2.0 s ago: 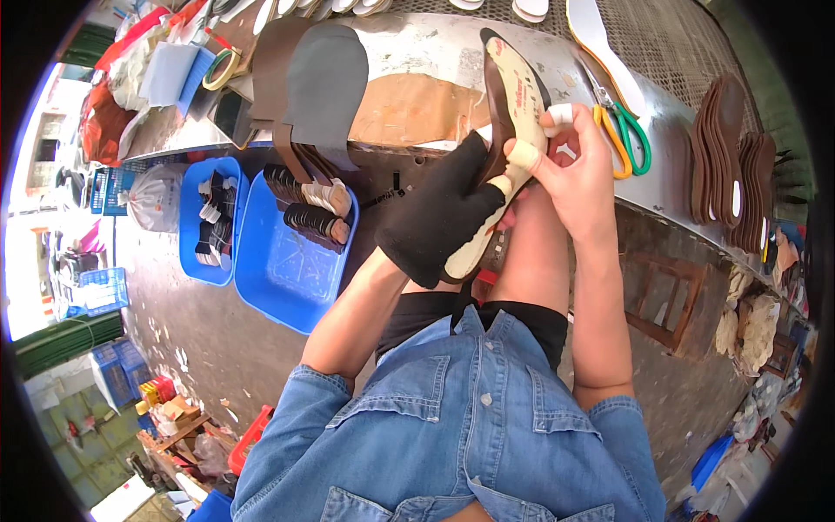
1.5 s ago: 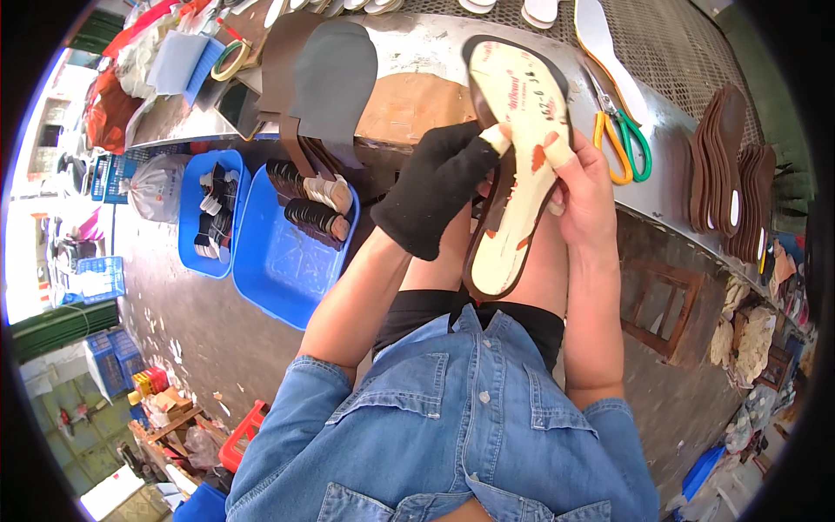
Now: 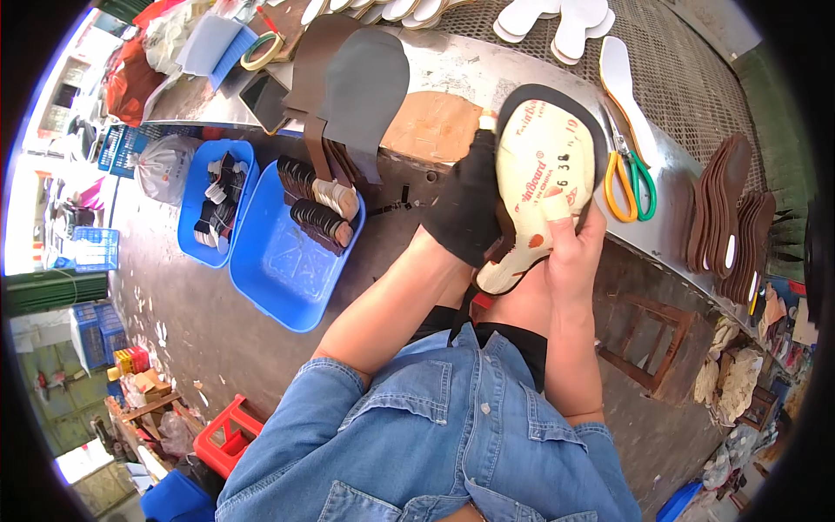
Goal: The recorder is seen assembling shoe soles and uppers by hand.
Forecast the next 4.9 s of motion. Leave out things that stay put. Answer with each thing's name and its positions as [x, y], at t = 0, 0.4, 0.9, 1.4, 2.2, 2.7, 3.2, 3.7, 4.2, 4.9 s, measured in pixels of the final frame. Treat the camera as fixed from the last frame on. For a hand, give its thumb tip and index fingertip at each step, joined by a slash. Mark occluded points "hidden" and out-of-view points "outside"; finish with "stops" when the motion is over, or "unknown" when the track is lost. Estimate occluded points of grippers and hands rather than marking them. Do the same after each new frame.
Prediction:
insole wrapped in brown leather: [538, 189] [552, 197] [558, 211] [587, 214] [731, 192] [734, 199] stops
brown leather cover with gray backing: [363, 95] [363, 95] [363, 95] [363, 95] [363, 95] [362, 88] [464, 92] [550, 203] [521, 186] [521, 142]
white and cream insole board: [626, 99] [626, 99] [626, 99] [626, 99] [626, 99] [626, 99] [626, 99] [626, 99] [624, 86] [622, 192]
left hand: [503, 144]/[521, 148] [525, 158]/[545, 164] [544, 195]/[535, 203] [546, 260]/[542, 246] [476, 172]/[489, 162] [340, 73]/[321, 69] [432, 104]/[412, 98] [528, 188]/[544, 177] [490, 162]/[501, 160] [482, 141]/[487, 112]
right hand: [552, 197]/[545, 175] [568, 196]/[554, 176] [595, 183]/[569, 158] [637, 179]/[602, 158] [729, 218]/[746, 218] [581, 212]/[582, 203] [547, 214]/[557, 176] [571, 210]/[576, 180] [617, 105]/[641, 94] [645, 224]/[632, 182]

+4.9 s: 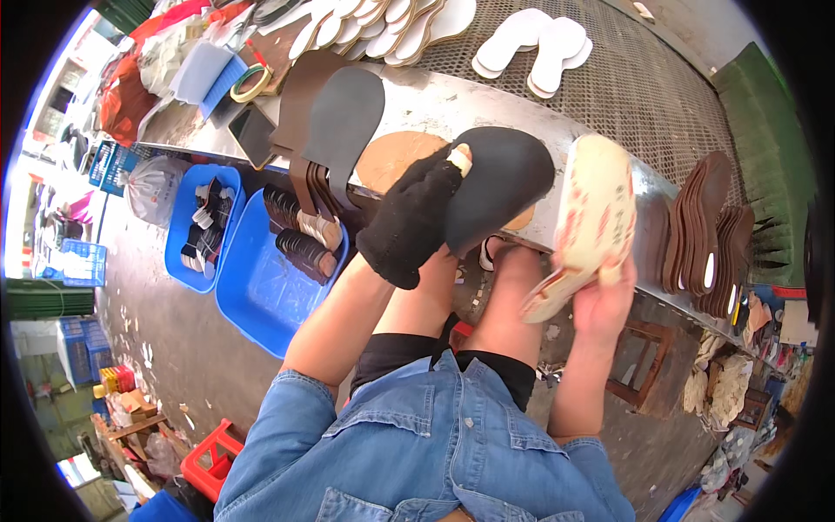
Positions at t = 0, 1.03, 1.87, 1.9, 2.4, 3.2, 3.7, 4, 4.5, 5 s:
brown leather cover with gray backing: [493, 185] [454, 171] [437, 187] [429, 186] [461, 213] [437, 197] [442, 198] [466, 225] [449, 212] [498, 274]
white and cream insole board: [590, 228] [514, 189] [481, 188] [477, 186] [513, 195] [485, 171] [493, 194] [519, 216] [499, 206] [527, 284]
left hand: [456, 186]/[462, 157] [469, 165]/[490, 150] [464, 218]/[478, 198] [463, 213]/[473, 198] [496, 258]/[497, 222] [492, 211]/[489, 180] [480, 207]/[483, 185] [503, 258]/[510, 216] [487, 237]/[493, 211] [475, 234]/[520, 198]
right hand: [611, 258]/[601, 217] [528, 273]/[523, 263] [508, 251]/[502, 249] [507, 253]/[504, 249] [531, 255]/[530, 219] [532, 223]/[551, 201] [520, 251]/[528, 239] [577, 194]/[537, 203] [523, 232]/[526, 225] [549, 224]/[522, 224]

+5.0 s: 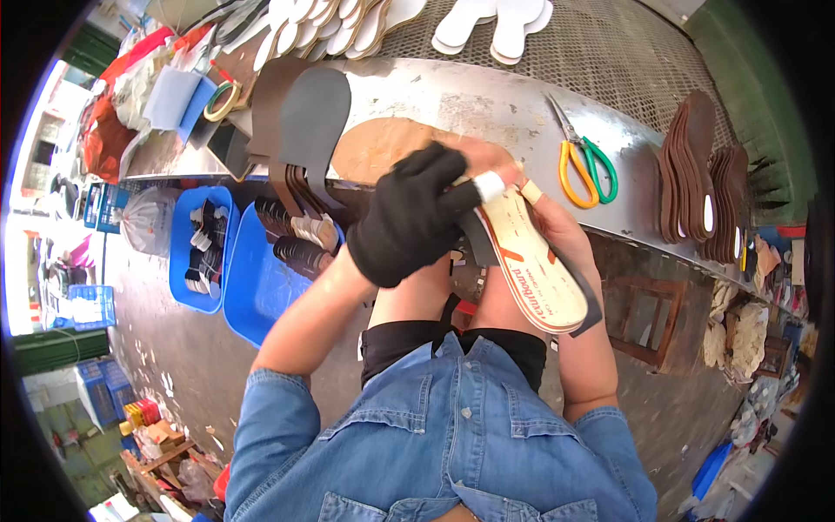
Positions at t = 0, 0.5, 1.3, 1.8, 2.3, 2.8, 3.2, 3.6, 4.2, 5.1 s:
brown leather cover with gray backing: [483, 241] [475, 220] [476, 217] [435, 265] [417, 283] [420, 214] [458, 98] [474, 96] [529, 135] [513, 112]
white and cream insole board: [515, 248] [506, 109] [457, 107] [493, 177] [503, 208] [520, 191] [517, 147] [488, 183] [482, 243] [477, 231]
left hand: [453, 204]/[490, 159] [461, 180]/[467, 172] [463, 181]/[461, 164] [452, 224]/[475, 183] [447, 248]/[476, 174] [455, 171]/[485, 123] [466, 116]/[498, 124] [466, 119]/[483, 127] [485, 148]/[506, 170] [484, 163]/[497, 169]
right hand: [531, 185]/[503, 188] [465, 235]/[481, 176] [502, 197]/[507, 207] [564, 138]/[526, 128] [585, 213]/[596, 194] [574, 188]/[577, 169] [549, 194]/[564, 181] [557, 212]/[570, 195] [528, 205]/[542, 188] [500, 221]/[516, 212]

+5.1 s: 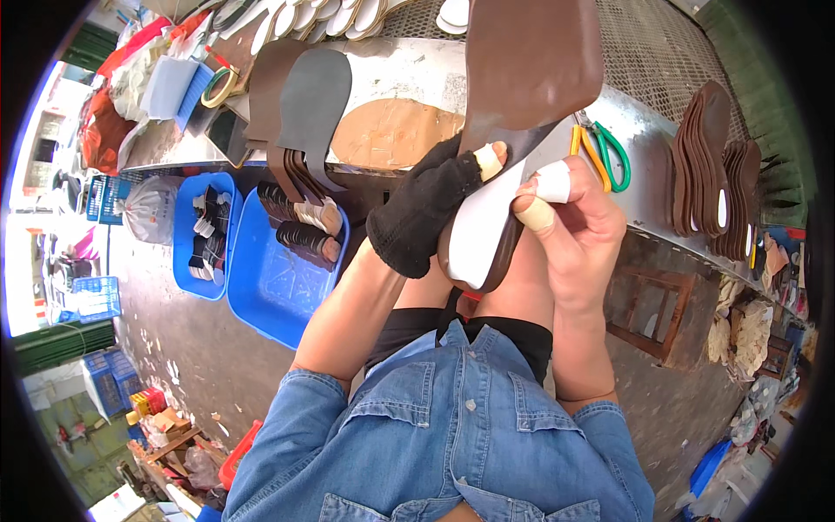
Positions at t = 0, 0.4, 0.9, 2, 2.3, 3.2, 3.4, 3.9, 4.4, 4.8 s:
brown leather cover with gray backing: [524, 91] [498, 81] [477, 86] [376, 144] [365, 142] [357, 134] [344, 170] [347, 182] [363, 262] [349, 147]
white and cream insole board: [484, 219] [475, 212] [482, 209] [508, 199] [503, 188] [504, 183] [506, 189] [490, 195] [503, 209] [452, 195]
left hand: [492, 146]/[506, 152] [467, 148]/[509, 158] [475, 141]/[487, 127] [486, 185]/[478, 146] [476, 176]/[466, 136] [480, 172]/[477, 132] [489, 188]/[478, 140] [500, 221]/[474, 129] [530, 254]/[507, 166] [406, 196]/[447, 142]
right hand: [510, 209]/[527, 200] [507, 267]/[513, 154] [515, 185]/[529, 186] [535, 179]/[525, 181] [522, 186]/[513, 180] [532, 186]/[528, 160] [527, 187]/[526, 164] [528, 196]/[531, 175] [530, 189]/[532, 181] [601, 160]/[619, 146]

